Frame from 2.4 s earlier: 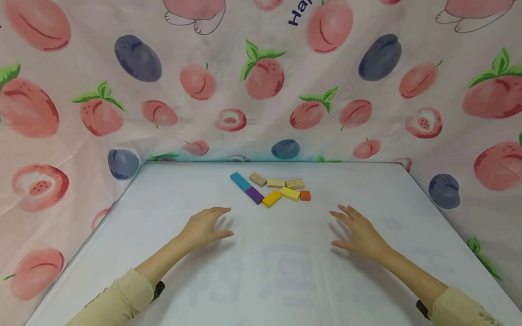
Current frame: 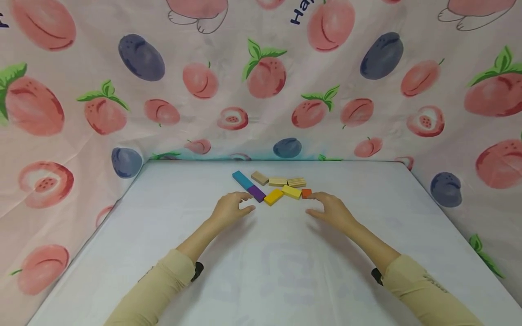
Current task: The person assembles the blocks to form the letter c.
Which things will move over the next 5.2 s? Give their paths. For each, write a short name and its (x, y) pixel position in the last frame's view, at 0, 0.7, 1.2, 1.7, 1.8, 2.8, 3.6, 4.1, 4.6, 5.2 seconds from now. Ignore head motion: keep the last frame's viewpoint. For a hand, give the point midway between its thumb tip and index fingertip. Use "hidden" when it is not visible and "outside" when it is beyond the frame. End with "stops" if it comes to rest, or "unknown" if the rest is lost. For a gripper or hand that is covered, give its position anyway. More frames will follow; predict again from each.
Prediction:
purple block: (257, 193) (257, 193) (257, 193) (257, 193) (257, 193) (257, 193) (256, 194) (254, 196) (262, 201) (268, 216)
left hand: (255, 202) (251, 186) (242, 180) (242, 175) (242, 175) (244, 179) (243, 179) (237, 179) (239, 179) (243, 188)
right hand: (308, 204) (291, 202) (279, 202) (269, 197) (266, 196) (260, 201) (264, 200) (262, 200) (266, 204) (273, 219)

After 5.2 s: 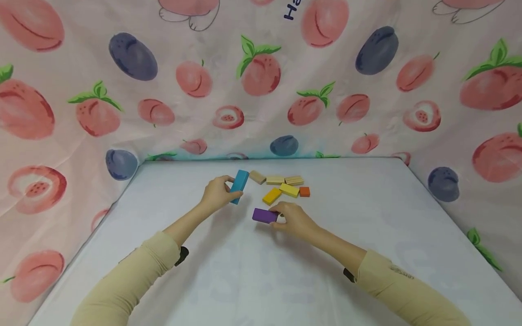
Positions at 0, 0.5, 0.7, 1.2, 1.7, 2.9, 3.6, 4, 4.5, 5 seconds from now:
blue block: (239, 186) (243, 209) (243, 220) (246, 225) (248, 219) stops
purple block: (265, 216) (280, 224) (284, 228) (288, 236) (288, 233) (275, 241) (269, 243) (266, 244) (261, 246) (258, 252)
left hand: (239, 188) (244, 211) (244, 221) (248, 227) (254, 214) stops
right hand: (270, 218) (286, 227) (291, 231) (295, 239) (294, 237) (283, 244) (276, 244) (272, 246) (267, 251) (261, 255)

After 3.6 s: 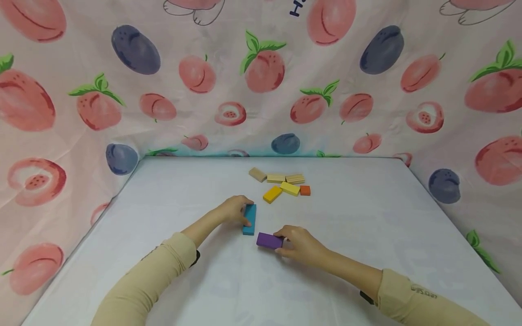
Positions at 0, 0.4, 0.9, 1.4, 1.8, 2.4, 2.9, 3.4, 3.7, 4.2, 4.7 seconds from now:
purple block: (270, 241) (267, 242) (262, 244) (258, 250) (257, 249) stops
right hand: (277, 243) (272, 244) (268, 249) (261, 253) (258, 254) (255, 253) (255, 250) (255, 253) (254, 251) stops

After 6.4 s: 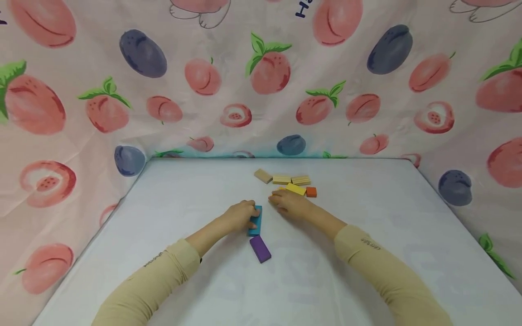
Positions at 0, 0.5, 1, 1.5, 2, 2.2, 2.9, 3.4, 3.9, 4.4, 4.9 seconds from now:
pale wooden block: (281, 179) (281, 179) (281, 179) (281, 179) (280, 179) (281, 179) (280, 176) (281, 173) (278, 169) (275, 167) (273, 169)
lemon yellow block: (296, 189) (305, 180) hidden hidden hidden hidden (309, 181) stops
golden yellow block: (282, 195) (289, 193) (296, 192) stops
right hand: (275, 203) (289, 196) (289, 180) (283, 175) (281, 179) (280, 179) (283, 177) (283, 174) (279, 171) (275, 166) (274, 167)

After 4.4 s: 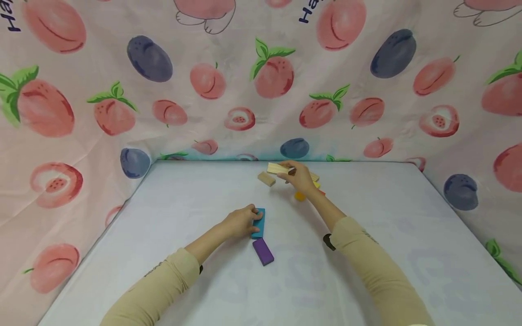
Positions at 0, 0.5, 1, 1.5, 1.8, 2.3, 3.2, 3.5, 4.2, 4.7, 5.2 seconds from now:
pale wooden block: (278, 169) (276, 172) (274, 182) (271, 190) (272, 194) (269, 198) stops
right hand: (278, 169) (278, 169) (281, 177) (277, 184) (278, 187) (274, 191) (274, 194) (271, 196) (268, 203) stops

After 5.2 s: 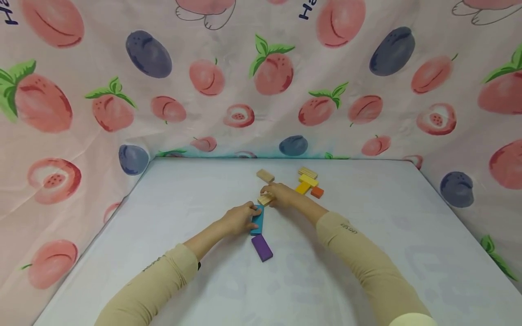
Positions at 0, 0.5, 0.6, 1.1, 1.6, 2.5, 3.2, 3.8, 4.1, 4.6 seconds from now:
tan wooden block: (265, 176) (265, 176) (265, 176) (265, 176) (265, 176) (265, 176) (265, 176) (268, 173) (272, 171) (276, 175)
right hand: (267, 200) (270, 197) (270, 197) (274, 191) (275, 185) (267, 171) (270, 180) (275, 176) (279, 174) (284, 179)

